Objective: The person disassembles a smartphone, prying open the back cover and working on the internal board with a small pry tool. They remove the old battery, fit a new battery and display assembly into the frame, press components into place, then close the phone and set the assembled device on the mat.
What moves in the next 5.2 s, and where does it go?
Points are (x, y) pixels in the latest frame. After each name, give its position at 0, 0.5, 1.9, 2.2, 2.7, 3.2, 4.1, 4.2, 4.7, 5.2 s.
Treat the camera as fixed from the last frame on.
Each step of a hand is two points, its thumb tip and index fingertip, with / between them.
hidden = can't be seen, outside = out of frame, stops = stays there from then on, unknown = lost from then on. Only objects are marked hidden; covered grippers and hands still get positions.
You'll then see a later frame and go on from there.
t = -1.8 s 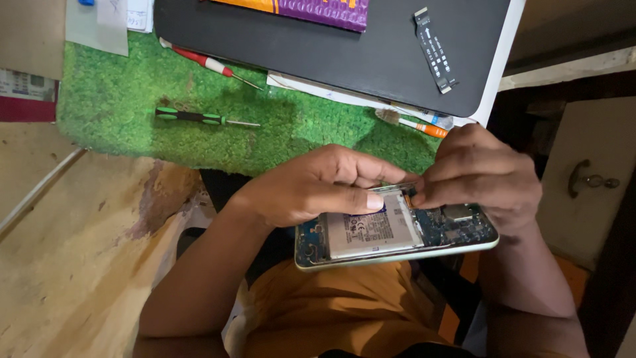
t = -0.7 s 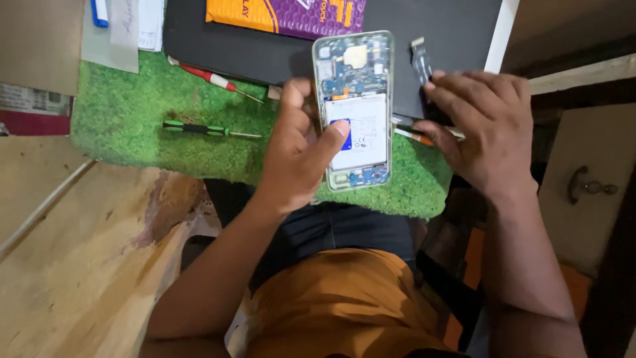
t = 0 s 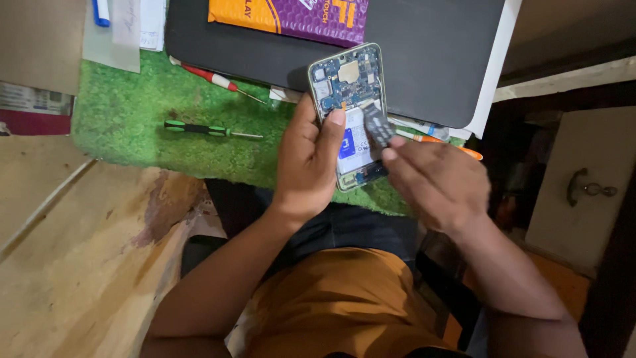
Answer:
opened smartphone: (352, 117) (363, 132) (429, 194) (423, 175) (423, 175) (428, 181) (416, 172) (413, 172) (387, 181) (388, 184)
black flex ribbon cable: (379, 127) (377, 157) hidden hidden hidden hidden hidden hidden (383, 208) (386, 208)
left hand: (343, 114)/(349, 91) (375, 145)/(359, 108) (403, 209)/(399, 179) (394, 205)/(397, 163) (390, 196)/(399, 139) (394, 204)/(398, 145) (398, 207)/(394, 144) (397, 210)/(387, 148) (382, 165)/(377, 151) (383, 170)/(371, 161)
right hand: (399, 156)/(398, 147) (367, 194)/(388, 166) (432, 191)/(434, 171) (421, 187)/(419, 163) (411, 186)/(410, 154) (405, 182)/(418, 172) (411, 183)/(412, 169) (413, 181)/(412, 163) (411, 171)/(405, 142) (406, 173)/(404, 148)

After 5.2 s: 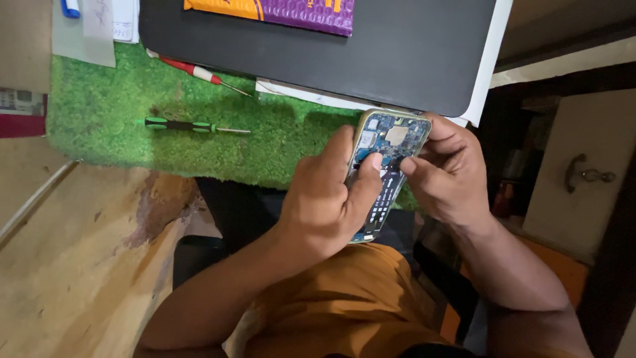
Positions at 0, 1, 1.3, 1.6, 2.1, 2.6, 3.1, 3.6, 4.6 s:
opened smartphone: (384, 177) (364, 139) (386, 157) (381, 176) (373, 172) (376, 176) (375, 181) (374, 187) (366, 195)
black flex ribbon cable: (382, 202) (384, 143) (399, 151) (396, 171) (403, 181) (409, 182) (407, 184) (400, 196) (390, 210)
left hand: (378, 162)/(365, 154) (328, 124)/(343, 104) (341, 116)/(333, 136) (374, 214)/(383, 168) (376, 199)/(403, 173) (384, 200)/(407, 181) (390, 214)/(414, 193) (391, 225)/(421, 214) (381, 233)/(407, 225)
right hand: (402, 165)/(399, 139) (394, 171)/(396, 147) (406, 170)/(421, 149) (403, 184)/(415, 165) (412, 207)/(432, 173) (424, 208)/(437, 180) (424, 226)/(438, 196) (421, 232)/(436, 200) (419, 246)/(422, 226)

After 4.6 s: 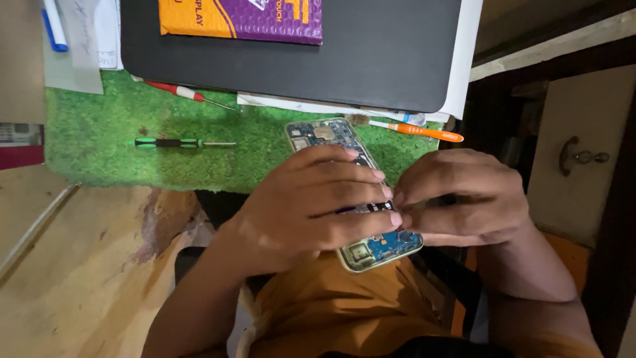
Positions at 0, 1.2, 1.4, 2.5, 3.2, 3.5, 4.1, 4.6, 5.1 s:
opened smartphone: (355, 195) (353, 199) (354, 200) (356, 200) (345, 194) (341, 192) (343, 201) (345, 201) (337, 157)
black flex ribbon cable: (379, 207) (378, 210) (379, 211) (385, 209) (377, 199) (377, 199) (374, 205) (378, 208) (341, 132)
left hand: (371, 230)/(394, 220) (376, 235)/(396, 225) (375, 234)/(395, 224) (378, 232)/(393, 221) (371, 226)/(393, 207) (373, 224)/(391, 206) (362, 233)/(395, 215) (368, 239)/(395, 221) (363, 173)/(378, 139)
right hand: (411, 240)/(412, 220) (412, 241)/(412, 226) (409, 242)/(412, 227) (411, 249)/(410, 223) (403, 227)/(415, 211) (401, 229)/(413, 207) (407, 237)/(412, 213) (415, 242)/(415, 213) (393, 219)/(404, 121)

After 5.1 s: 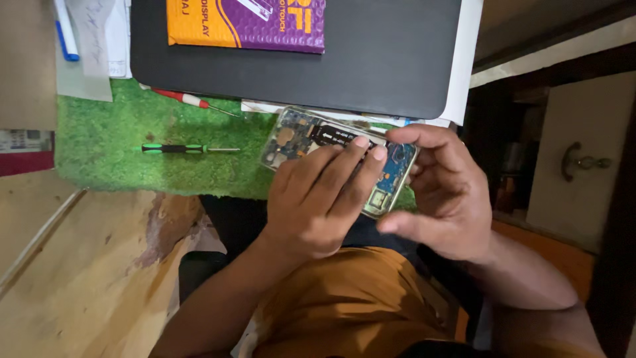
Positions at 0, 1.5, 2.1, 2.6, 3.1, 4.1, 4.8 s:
opened smartphone: (339, 162) (391, 190) (398, 195) (401, 198) stops
left hand: (365, 179)/(380, 145) (386, 202)/(392, 166) (387, 208)/(395, 177) (391, 209)/(399, 179) (387, 205)/(391, 177) stops
right hand: (395, 223)/(405, 127) (401, 196)/(411, 185) (403, 199)/(428, 192) (408, 200)/(432, 195) (400, 210)/(412, 199) (399, 207)/(409, 195) (397, 212)/(405, 199)

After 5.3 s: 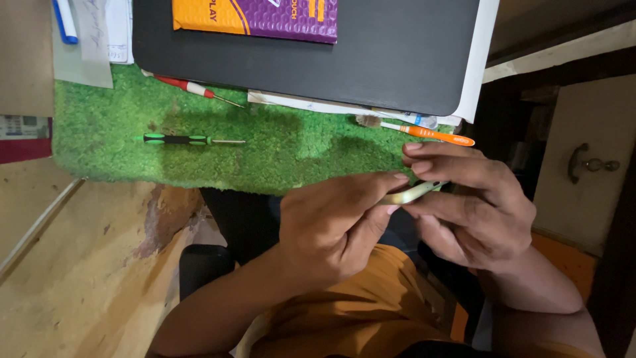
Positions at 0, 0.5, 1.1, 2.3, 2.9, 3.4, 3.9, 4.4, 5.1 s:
opened smartphone: (409, 194) (366, 219) (364, 223) (367, 200) (365, 201) (363, 205) (363, 206) (362, 208) (366, 213)
black flex ribbon cable: hidden (353, 209) (353, 194) (406, 205) (406, 208) (407, 214) (407, 218) (406, 221) (407, 224)
left hand: (396, 202)/(401, 174) (378, 187)/(391, 157) (383, 220)/(378, 177) (385, 218)/(408, 188) (379, 221)/(407, 191) (378, 227)/(405, 200) (382, 227)/(407, 203) (382, 228)/(406, 204) (381, 232)/(406, 209)
right hand: (408, 210)/(417, 198) (429, 251)/(406, 175) (409, 211)/(419, 207) (432, 225)/(439, 190) (430, 235)/(437, 204) (433, 239)/(436, 211) (430, 244)/(435, 208) (430, 248)/(429, 216) (432, 254)/(429, 222)

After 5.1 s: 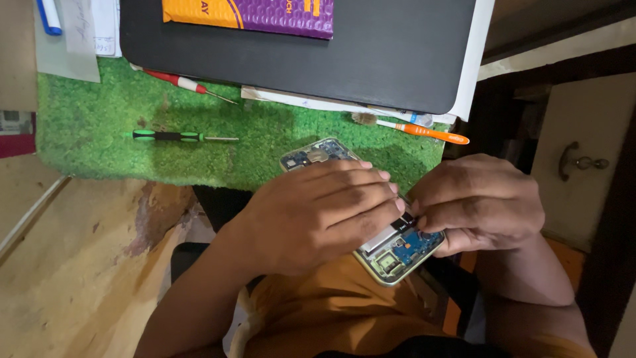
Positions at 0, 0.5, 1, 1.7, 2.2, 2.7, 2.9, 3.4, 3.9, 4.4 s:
black flex ribbon cable: (401, 222) (403, 227) (395, 229) (397, 234) (398, 237) (398, 239) (398, 239) (396, 230) (385, 212) (386, 214)
left hand: (376, 229)/(401, 206) (372, 228)/(400, 214) (371, 225)/(399, 212) (371, 232)/(402, 216) (373, 237)/(404, 218) (373, 238)/(405, 218) (374, 240)/(404, 219) (369, 236)/(398, 213) (374, 238)/(408, 222) (376, 238)/(407, 226)
right hand: (427, 252)/(424, 220) (431, 256)/(426, 223) (422, 259)/(417, 224) (436, 264)/(425, 233) (443, 262)/(426, 235) (433, 265)/(426, 236) (427, 267)/(423, 238) (431, 251)/(431, 229) (426, 250)/(430, 232) (424, 253)/(430, 230)

